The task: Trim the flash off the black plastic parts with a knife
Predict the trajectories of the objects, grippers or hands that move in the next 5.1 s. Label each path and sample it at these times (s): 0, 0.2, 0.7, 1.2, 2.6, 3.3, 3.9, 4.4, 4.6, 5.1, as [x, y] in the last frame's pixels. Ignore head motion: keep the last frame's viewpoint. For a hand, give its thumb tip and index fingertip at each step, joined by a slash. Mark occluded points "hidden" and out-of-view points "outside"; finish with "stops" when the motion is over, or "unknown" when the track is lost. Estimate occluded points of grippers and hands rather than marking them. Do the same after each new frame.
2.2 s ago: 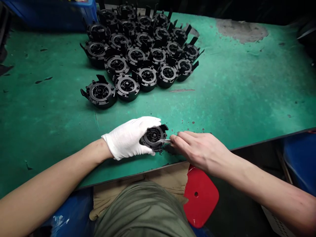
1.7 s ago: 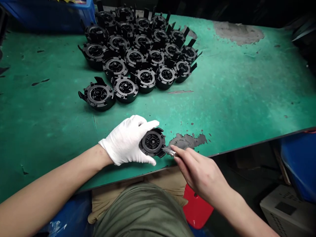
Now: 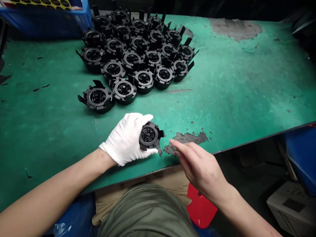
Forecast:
slim metal trimming knife: [174, 149] [169, 146] [165, 143] [164, 141] [167, 142] [165, 143] [176, 133] [167, 152] [164, 143] [162, 144]
left hand: [158, 151]/[152, 119] [160, 158]/[151, 129] [159, 155]/[153, 127] [158, 153]/[154, 129] [153, 155]/[160, 121] [153, 156]/[161, 122] [155, 153]/[156, 120] [153, 153]/[151, 125] [157, 166]/[150, 134] [155, 158]/[151, 135]
right hand: [180, 152]/[173, 141] [174, 151]/[168, 139] [171, 147]/[166, 141] [173, 145]/[166, 138] [171, 148]/[167, 139] [174, 143]/[171, 144] [178, 139]/[173, 127] [173, 157]/[165, 144] [169, 150]/[165, 138] [182, 155]/[167, 142]

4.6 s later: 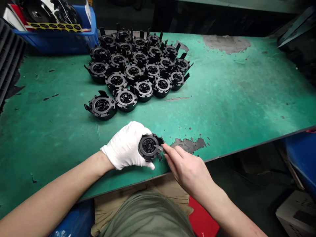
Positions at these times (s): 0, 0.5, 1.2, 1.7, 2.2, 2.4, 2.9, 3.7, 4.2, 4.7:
slim metal trimming knife: [162, 149] [161, 150] [162, 150] [162, 150] [166, 149] [163, 148] [161, 147] [162, 145] [165, 143] [163, 141]
left hand: [157, 171]/[149, 140] [154, 163]/[151, 141] [155, 163]/[150, 140] [154, 165]/[151, 140] [155, 158]/[149, 130] [153, 155]/[153, 127] [152, 154]/[154, 130] [152, 155]/[155, 126] [152, 159]/[157, 127] [151, 159]/[157, 127]
right hand: [168, 155]/[164, 144] [180, 160]/[165, 148] [182, 160]/[166, 147] [181, 160]/[165, 148] [170, 154]/[165, 142] [167, 152]/[163, 141] [171, 151]/[164, 146] [172, 149]/[164, 139] [170, 147]/[165, 141] [172, 141]/[167, 139]

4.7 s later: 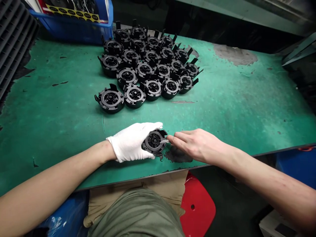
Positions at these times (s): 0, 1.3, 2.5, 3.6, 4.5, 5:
slim metal trimming knife: [166, 141] [170, 140] [167, 142] [173, 152] [181, 159] [184, 148]
left hand: [153, 157]/[162, 126] [155, 156]/[163, 130] [155, 157]/[162, 130] [155, 160]/[162, 131] [155, 159]/[158, 137] [158, 163]/[154, 127]
right hand: [176, 142]/[170, 140] [177, 140]/[171, 137] [181, 144]/[170, 138] [178, 152]/[165, 148] [182, 159]/[173, 156] [181, 152]/[178, 135]

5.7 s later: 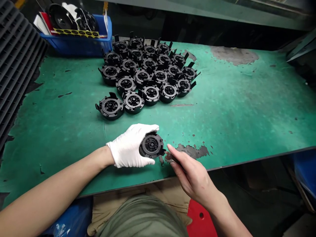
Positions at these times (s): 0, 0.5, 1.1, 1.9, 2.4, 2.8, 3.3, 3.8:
slim metal trimming knife: [174, 159] [169, 156] [168, 157] [190, 155] [177, 144] [164, 143] [162, 140] [169, 140]
left hand: [152, 161]/[157, 129] [159, 170]/[155, 137] [156, 170]/[156, 129] [153, 167]/[157, 127] [154, 147]/[146, 125] [158, 156]/[143, 130] stops
right hand: [174, 165]/[168, 148] [172, 164]/[166, 151] [173, 164]/[166, 150] [180, 152]/[180, 155] [179, 148]/[172, 136] [168, 146]/[163, 140] [169, 145]/[164, 144] [170, 143]/[164, 139]

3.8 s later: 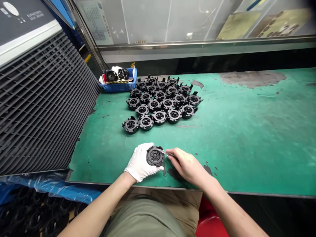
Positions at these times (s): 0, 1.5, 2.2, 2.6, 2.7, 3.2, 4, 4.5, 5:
round black plastic part: [155, 156] [156, 156] [153, 153] [152, 154] [152, 154] [153, 154] [153, 154] [144, 152] [143, 151]
slim metal trimming knife: [169, 154] [167, 152] [174, 150] [164, 151] [164, 150] [164, 151] [164, 151] [188, 150] [173, 159]
left hand: [162, 169]/[152, 144] [162, 167]/[154, 146] [151, 162]/[155, 139] [161, 170]/[154, 140] [160, 168]/[154, 140] [160, 167]/[154, 140] [159, 165]/[154, 140] [139, 150]/[136, 138] [139, 162]/[131, 149]
right hand: [170, 156]/[166, 153] [173, 157]/[166, 153] [178, 155]/[173, 149] [171, 151]/[163, 146] [172, 150]/[163, 146] [173, 151]/[163, 148] [169, 152]/[164, 149] [185, 153]/[183, 145] [171, 160]/[169, 153]

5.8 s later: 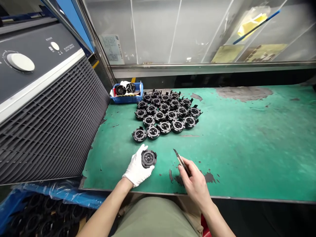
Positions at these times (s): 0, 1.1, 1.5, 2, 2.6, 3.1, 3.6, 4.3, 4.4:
round black plastic part: [149, 159] [135, 166] [142, 165] [143, 174] [142, 168] stops
slim metal trimming knife: [182, 163] [147, 167] [154, 158] [158, 158] [163, 168] [155, 176] [154, 177] [152, 172] [152, 173]
left hand: [150, 166]/[144, 145] [133, 174]/[129, 157] [140, 172]/[134, 154] [138, 167]/[141, 155] [143, 177]/[143, 157] [143, 180]/[148, 157] [142, 181]/[149, 159] [139, 180]/[148, 159] [139, 180]/[148, 158]
right hand: [180, 167]/[178, 158] [145, 171]/[142, 167] [153, 163]/[151, 160] [155, 162]/[154, 163] [166, 174]/[161, 166] [162, 182]/[155, 173] [162, 183]/[155, 177] [155, 176]/[154, 179] [157, 177]/[155, 180]

